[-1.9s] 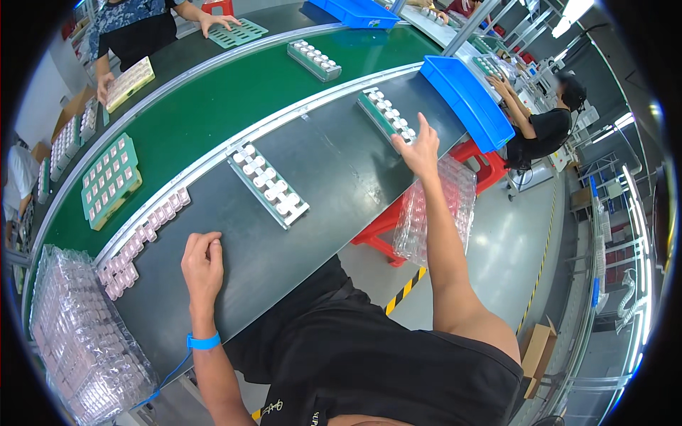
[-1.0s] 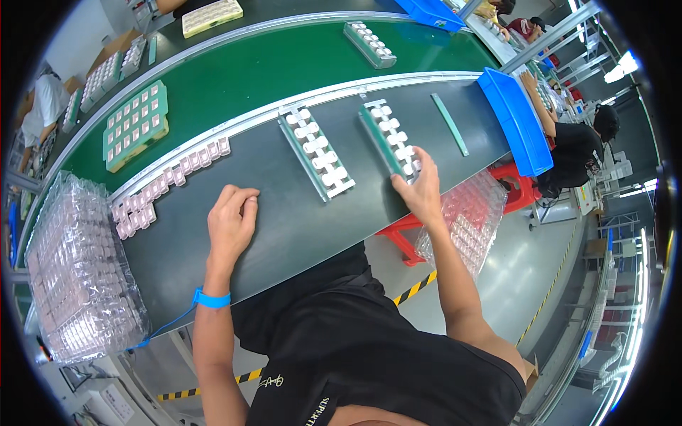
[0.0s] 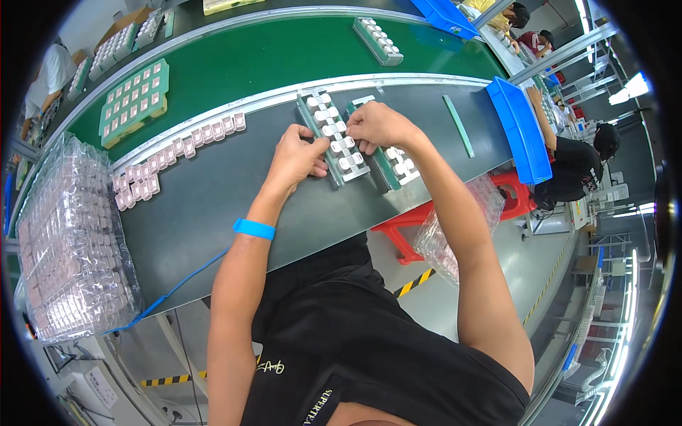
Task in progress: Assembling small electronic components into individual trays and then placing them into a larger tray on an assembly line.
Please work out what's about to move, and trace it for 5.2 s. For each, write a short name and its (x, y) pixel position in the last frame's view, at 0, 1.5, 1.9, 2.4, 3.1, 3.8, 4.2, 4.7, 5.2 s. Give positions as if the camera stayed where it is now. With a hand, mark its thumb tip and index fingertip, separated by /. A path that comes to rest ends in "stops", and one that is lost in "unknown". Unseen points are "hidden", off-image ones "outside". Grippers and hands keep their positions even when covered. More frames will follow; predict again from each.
green strip: (350, 133) (355, 130) (356, 130) (343, 138) (399, 112) (307, 123) (410, 96) (450, 117) (480, 94)
green strip: (319, 142) (309, 142) (311, 141) (310, 139) (323, 131) (297, 104) hidden hidden hidden
green strip: (377, 168) (377, 168) (377, 168) (355, 127) (425, 88) hidden hidden hidden hidden
left hand: (329, 139)/(314, 136) (311, 143)/(306, 138) (312, 141)/(307, 136) (310, 140)/(306, 135) (319, 133)/(318, 124) (319, 131)/(320, 116) (287, 130)/(288, 116) (288, 142)/(291, 132) (281, 146)/(283, 139)
right hand: (349, 130)/(351, 136) (377, 156)/(383, 138) (377, 155)/(383, 140) (379, 155)/(378, 146) (405, 116)/(400, 104) (330, 146)/(332, 117) (422, 121)/(424, 107) (453, 135)/(460, 130) (467, 94)/(471, 92)

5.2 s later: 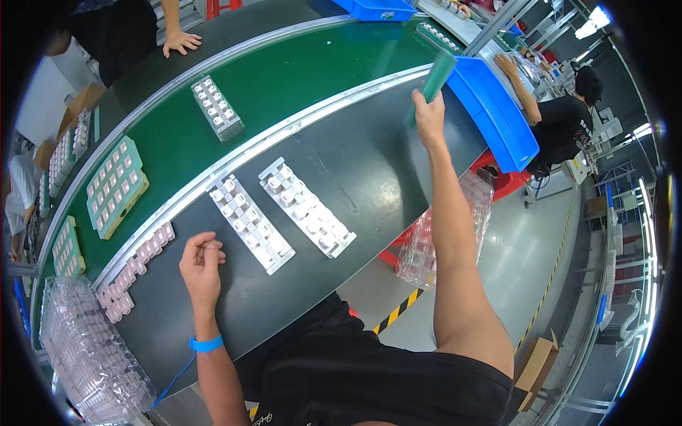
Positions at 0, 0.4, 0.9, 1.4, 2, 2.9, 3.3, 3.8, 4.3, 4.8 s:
metal tray of white components: (217, 108) (217, 108) (217, 108) (217, 108) (182, 125) (325, 141) (335, 151) stops
green strip: (432, 85) (426, 90) (399, 80) (405, 88) stops
green strip: hidden hidden hidden hidden hidden hidden (358, 129) (360, 126) (334, 101) (332, 149)
green strip: hidden hidden hidden hidden (191, 124) (325, 135) (335, 145) (335, 145) (335, 145) (317, 129)
left hand: (211, 244)/(212, 233) (207, 246)/(209, 236) (215, 244)/(217, 236) (224, 241)/(226, 234) (229, 231)/(233, 225) (225, 233)/(228, 229) stops
right hand: (415, 91)/(421, 85) (404, 96)/(416, 90) (405, 96)/(413, 94) (331, 167)/(326, 167) (187, 137)/(209, 93) (347, 158)/(360, 117) (357, 125)/(351, 125) (356, 128)/(352, 128) (342, 130)/(357, 117) (339, 154)/(345, 144)

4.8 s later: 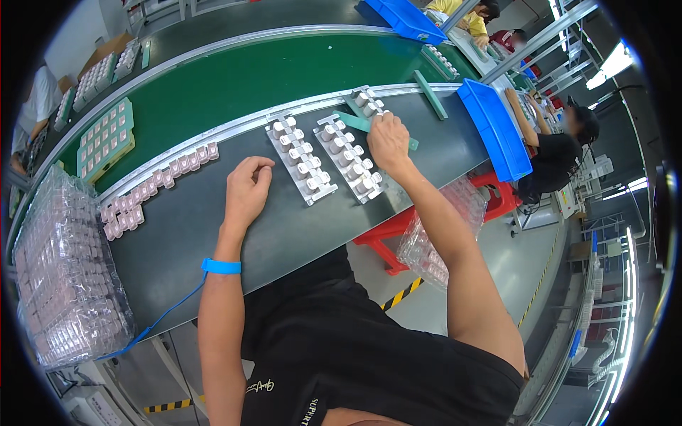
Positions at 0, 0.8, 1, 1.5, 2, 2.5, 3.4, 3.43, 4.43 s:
green strip: (368, 127) (449, 115) (454, 116) (427, 91) hidden hidden hidden hidden hidden
left hand: (266, 168)/(269, 165) (262, 171)/(266, 167) (262, 170)/(266, 167) (253, 176)/(258, 174) (249, 179)/(253, 176) (263, 174)/(266, 170) (276, 167)/(275, 161) (273, 164)/(273, 159) (269, 171)/(261, 166)
right hand: (372, 132)/(379, 125) (432, 121)/(439, 116) (432, 127)/(440, 126) (430, 100)/(438, 99) (424, 101)/(434, 98) (383, 131)/(382, 120) (258, 233)/(257, 223) (255, 236)/(255, 228) (250, 204)/(251, 190)

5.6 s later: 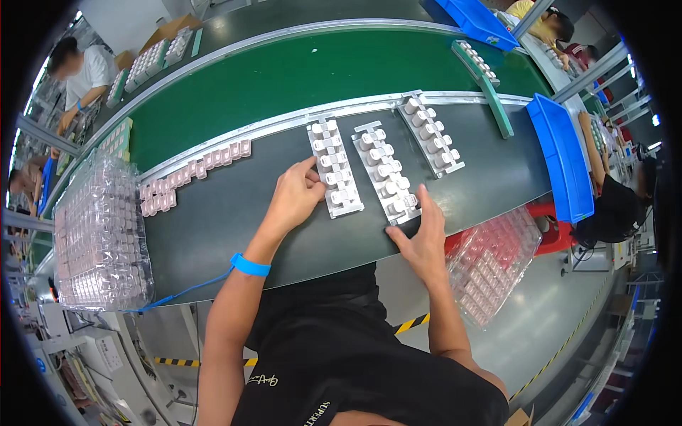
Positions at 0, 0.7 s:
metal tray of white components: (386, 174) (386, 157)
metal tray of white components: (335, 167) (358, 160)
left hand: (319, 185)/(319, 161) (339, 178)/(335, 155)
right hand: (389, 230)/(422, 185) (384, 211)/(420, 170)

